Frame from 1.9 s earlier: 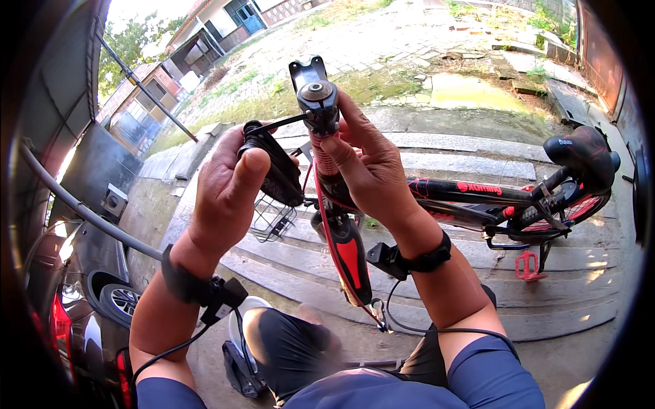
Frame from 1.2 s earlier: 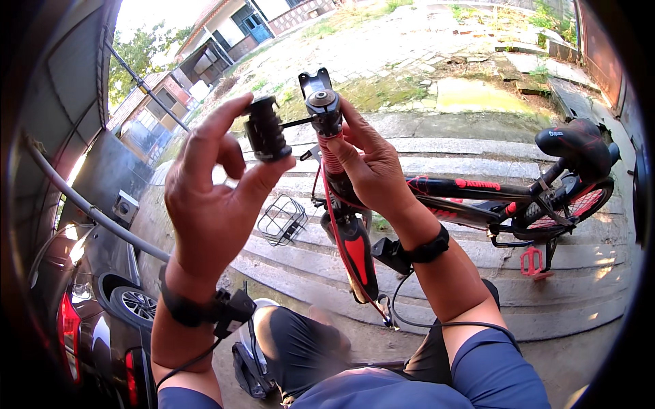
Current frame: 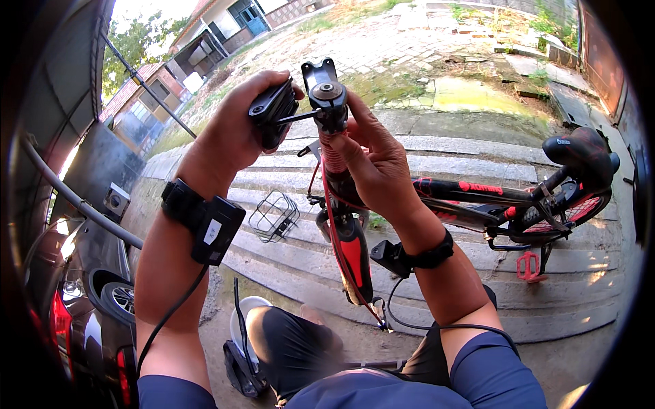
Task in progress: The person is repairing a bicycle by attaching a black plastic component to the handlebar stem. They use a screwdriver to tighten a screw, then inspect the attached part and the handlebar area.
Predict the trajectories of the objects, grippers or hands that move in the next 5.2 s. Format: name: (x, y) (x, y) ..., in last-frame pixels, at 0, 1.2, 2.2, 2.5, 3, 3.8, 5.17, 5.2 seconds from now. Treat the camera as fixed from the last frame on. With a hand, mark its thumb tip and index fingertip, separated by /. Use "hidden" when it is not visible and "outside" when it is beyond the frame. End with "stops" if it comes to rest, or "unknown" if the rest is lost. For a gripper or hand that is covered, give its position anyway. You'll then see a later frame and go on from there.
black folding multi-tool: (272, 110) (279, 167) (268, 105) (267, 85) (274, 114) (279, 129) (284, 185) (284, 185)
left hand: (273, 74)/(293, 84) (241, 179)/(284, 155) (286, 56)/(276, 29) (281, 18)/(285, 34) (279, 82)/(300, 76) (245, 98)/(289, 95) (322, 218)/(277, 164) (321, 219)/(279, 163)
right hand: (332, 142)/(343, 91) (327, 144)/(338, 95) (332, 143)/(345, 92) (336, 144)/(346, 93) (334, 145)/(343, 94) (335, 146)/(347, 96) (320, 158)/(317, 138) (320, 158)/(317, 138)

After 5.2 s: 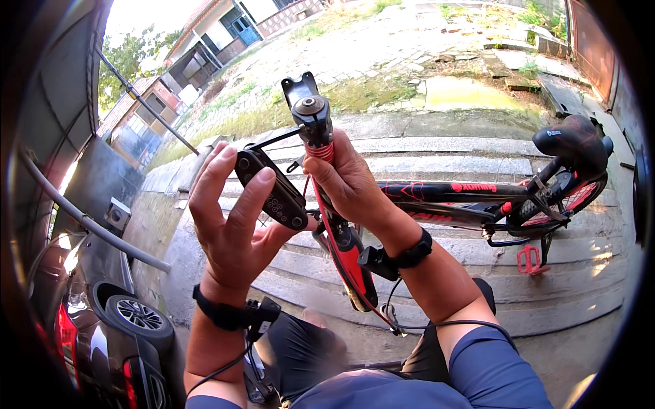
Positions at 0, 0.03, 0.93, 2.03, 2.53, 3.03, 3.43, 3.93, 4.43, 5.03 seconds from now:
black folding multi-tool: (272, 189) (272, 189) (247, 105) (257, 113) (260, 112) (257, 110) (257, 112) (256, 110) (261, 118) (272, 169)
left hand: (311, 220)/(263, 170) (310, 220)/(265, 169) (237, 48)/(255, 92) (273, 62)/(286, 84) (239, 105)/(268, 88) (264, 138)/(269, 84) (274, 145)/(264, 84) (276, 161)/(261, 87) (288, 165)/(264, 91) (252, 159)/(266, 141)

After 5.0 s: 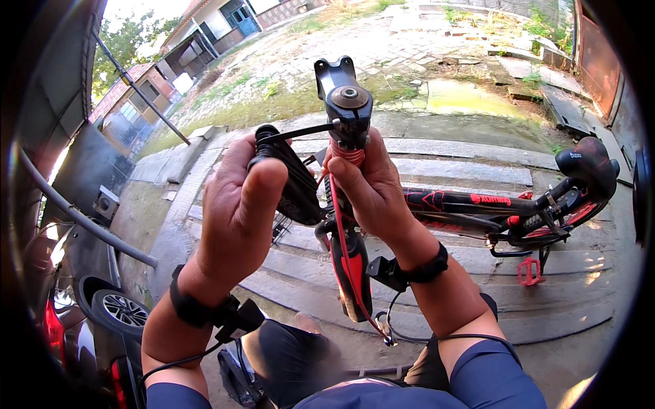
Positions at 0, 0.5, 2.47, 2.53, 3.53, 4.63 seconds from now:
black folding multi-tool: (288, 178) (271, 182) (276, 107) (275, 106) (287, 183) (257, 125)
left hand: (270, 168)/(277, 140) (320, 250)/(230, 130) (240, 97)/(286, 78) (236, 108)/(284, 82) (267, 174)/(277, 130) (300, 156)/(253, 80)
right hand: (332, 161)/(333, 146) (327, 163)/(325, 139) (327, 166)/(325, 133) stops

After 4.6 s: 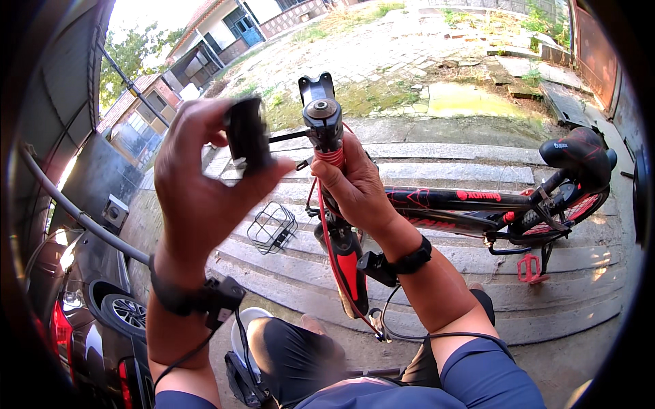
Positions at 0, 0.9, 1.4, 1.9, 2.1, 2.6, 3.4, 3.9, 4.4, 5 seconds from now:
black folding multi-tool: (249, 135) (265, 121) (274, 123) (292, 185) (284, 176) (297, 183) (279, 90) (287, 121) (290, 147) (292, 166)
small stem clamp bolt: (311, 132) (311, 131) (324, 128) (313, 131) (305, 132) (317, 130) (321, 126) (339, 122) (335, 126) (319, 129)
left hand: (284, 158)/(243, 100) (272, 146)/(275, 92) (293, 164)/(275, 96) (275, 143)/(294, 132) (294, 207)/(275, 118) (307, 210)/(272, 133) (283, 75)/(286, 107) (286, 82)/(308, 78) (268, 126)/(304, 129) (331, 221)/(302, 207)

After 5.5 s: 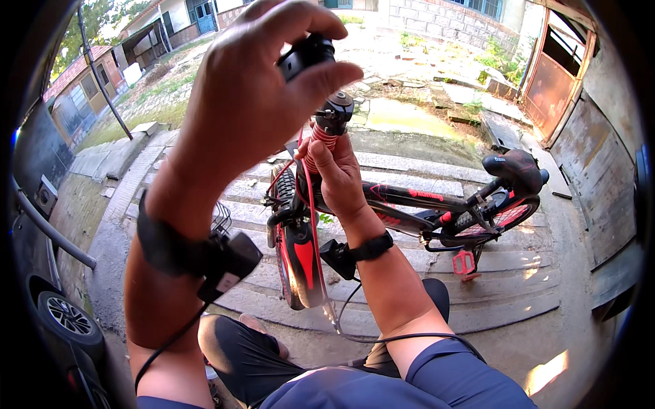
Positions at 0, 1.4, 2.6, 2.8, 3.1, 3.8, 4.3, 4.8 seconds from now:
black folding multi-tool: (306, 57) (286, 156) (273, 102) (274, 121) (266, 146) (285, 76) (265, 112) (268, 147)
left hand: (345, 76)/(329, 36) (305, 205)/(300, 182) (293, 62)/(301, 75) (281, 91)/(293, 97) (261, 137)/(279, 135) (285, 110)/(258, 58) (273, 72)/(285, 74) (270, 165)/(266, 134)

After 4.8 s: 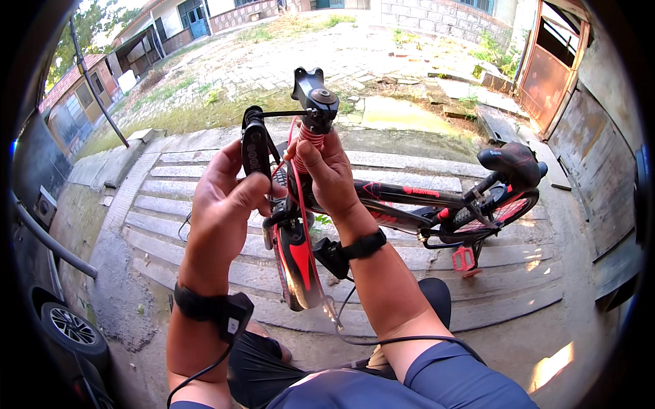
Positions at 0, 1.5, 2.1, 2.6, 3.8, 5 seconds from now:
black folding multi-tool: (257, 151) (281, 99) (262, 95) (208, 133) (363, 233) (413, 214)
small stem clamp bolt: (310, 112) hidden (308, 114) (307, 113) (307, 113) (235, 162)
left hand: (259, 169)/(255, 137) (278, 131)/(255, 82) (259, 68)/(271, 99) (207, 114)/(214, 114) (294, 138)/(281, 117) (218, 165)/(228, 170)
right hand: (300, 143)/(300, 136) (309, 143)/(304, 128) (312, 144)/(306, 128) (308, 146)/(305, 127) (379, 200)/(359, 207) (422, 186)/(404, 189)

